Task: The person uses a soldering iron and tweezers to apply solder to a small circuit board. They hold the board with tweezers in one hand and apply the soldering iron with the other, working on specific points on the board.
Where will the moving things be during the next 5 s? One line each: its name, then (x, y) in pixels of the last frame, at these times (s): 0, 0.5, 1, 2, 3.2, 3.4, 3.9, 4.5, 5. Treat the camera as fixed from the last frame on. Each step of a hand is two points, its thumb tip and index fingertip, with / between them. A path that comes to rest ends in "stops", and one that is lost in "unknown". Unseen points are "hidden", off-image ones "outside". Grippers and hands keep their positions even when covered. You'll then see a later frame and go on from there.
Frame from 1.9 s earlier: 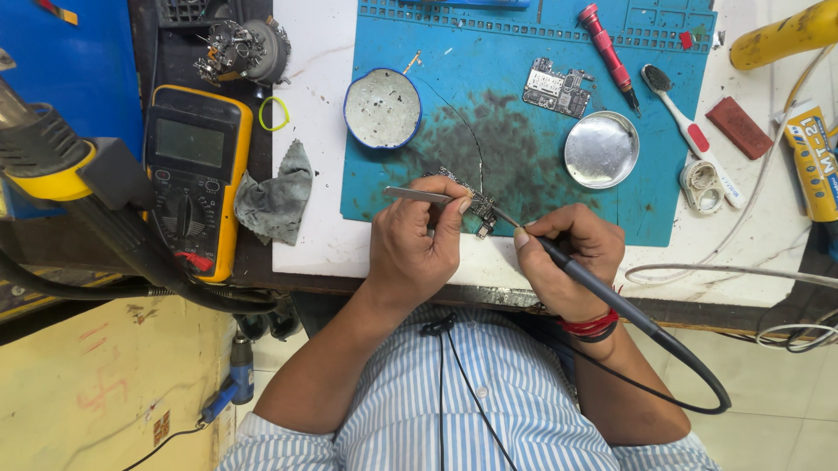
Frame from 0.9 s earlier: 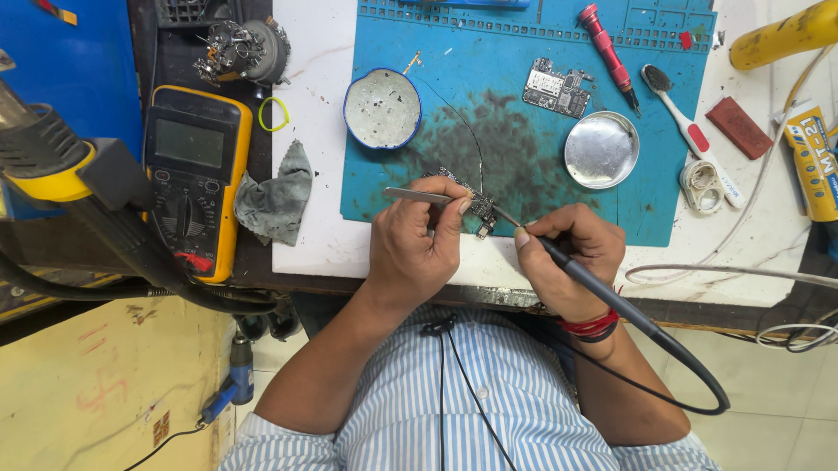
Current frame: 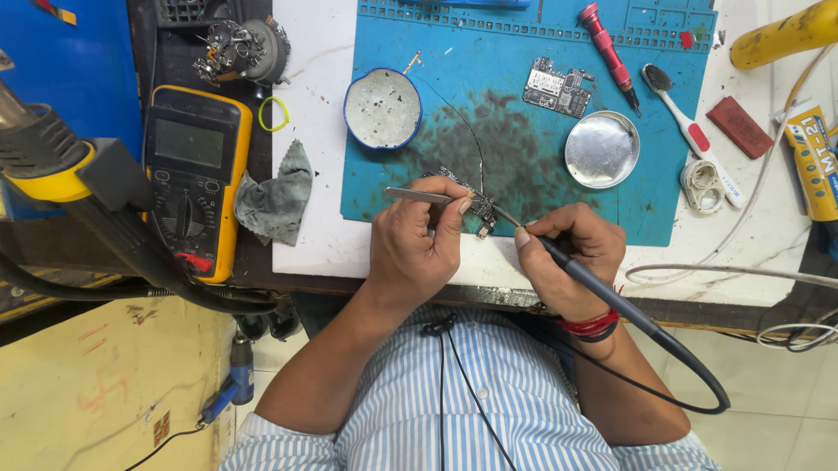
soldering iron: (584, 276) (584, 278) (584, 277) (583, 262) (492, 231) (494, 236) (525, 251) (564, 272) (561, 270)
metal tweezers: (427, 198) (427, 197) (427, 196) (422, 193) (376, 187) (379, 185) (386, 184) (409, 193) (405, 194)
small narrow black circuit board: (477, 205) (477, 206) (477, 205) (477, 203) (475, 190) (478, 177) (483, 199) stops
left hand: (465, 199)/(457, 196) (466, 200)/(458, 197) (465, 199)/(457, 196) (458, 195)/(454, 189) (409, 185)/(400, 173) (412, 184)/(403, 172) (426, 184)/(420, 172) (443, 192)/(437, 186) (441, 192)/(436, 186)
right hand: (526, 230)/(537, 231) (523, 234)/(535, 235) (525, 232)/(535, 234) (533, 210)/(540, 194) (460, 207)/(490, 162) (473, 220)/(475, 180) (499, 223)/(511, 196) (505, 231)/(519, 227) (500, 228)/(515, 225)

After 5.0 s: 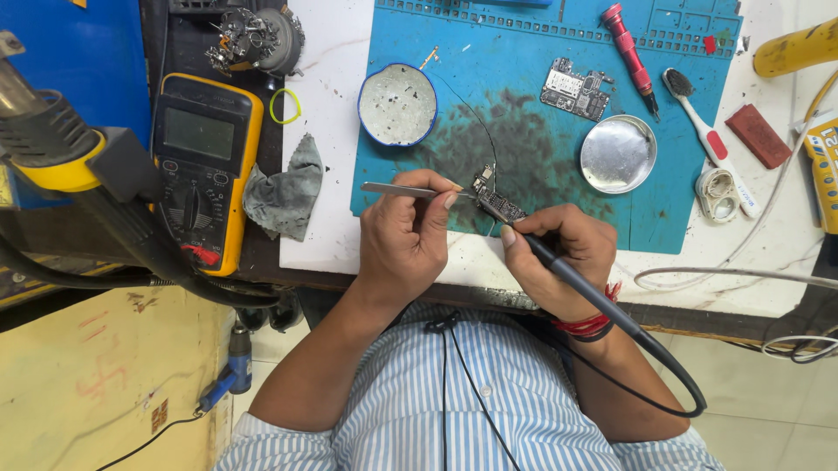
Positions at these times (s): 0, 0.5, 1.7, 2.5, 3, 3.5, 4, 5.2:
soldering iron: (570, 273) (586, 246) (575, 259) stops
right hand: (509, 230)/(525, 227) (521, 219)/(534, 204) (513, 225)/(523, 222) stops

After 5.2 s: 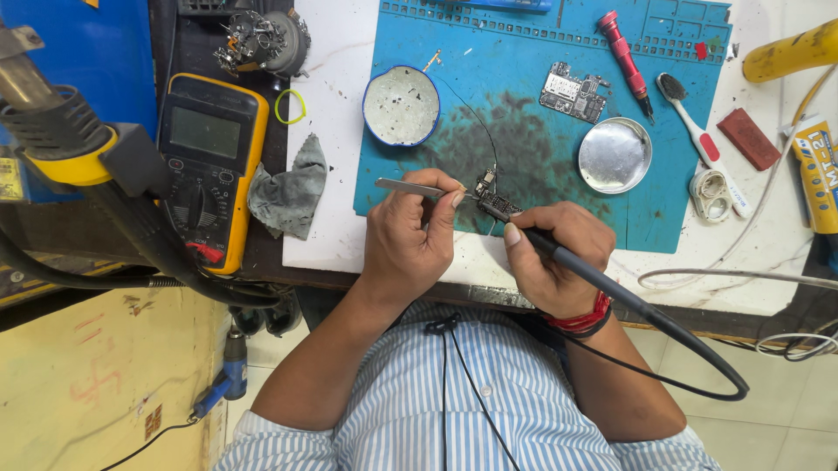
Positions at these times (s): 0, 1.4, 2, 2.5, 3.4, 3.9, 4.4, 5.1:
right hand: (511, 227)/(518, 222) (512, 226)/(520, 222) (516, 224)/(525, 217) (524, 212)/(541, 194) (541, 216)/(549, 175) (516, 233)/(531, 228) stops

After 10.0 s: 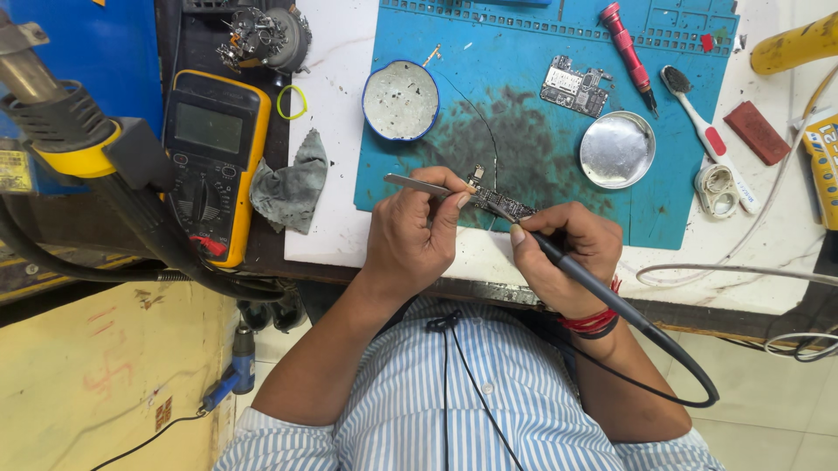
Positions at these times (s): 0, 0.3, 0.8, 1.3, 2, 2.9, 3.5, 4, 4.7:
soldering iron: (577, 271) (577, 271) (578, 272) (576, 272) (576, 271) (593, 242) (590, 243) stops
right hand: (518, 227)/(529, 225) (519, 226)/(530, 225) (519, 227)/(528, 226) (517, 228)/(526, 225) (518, 228)/(527, 225) (529, 215)/(542, 198) (528, 216)/(538, 207) (531, 218)/(539, 210) (524, 221)/(532, 213)

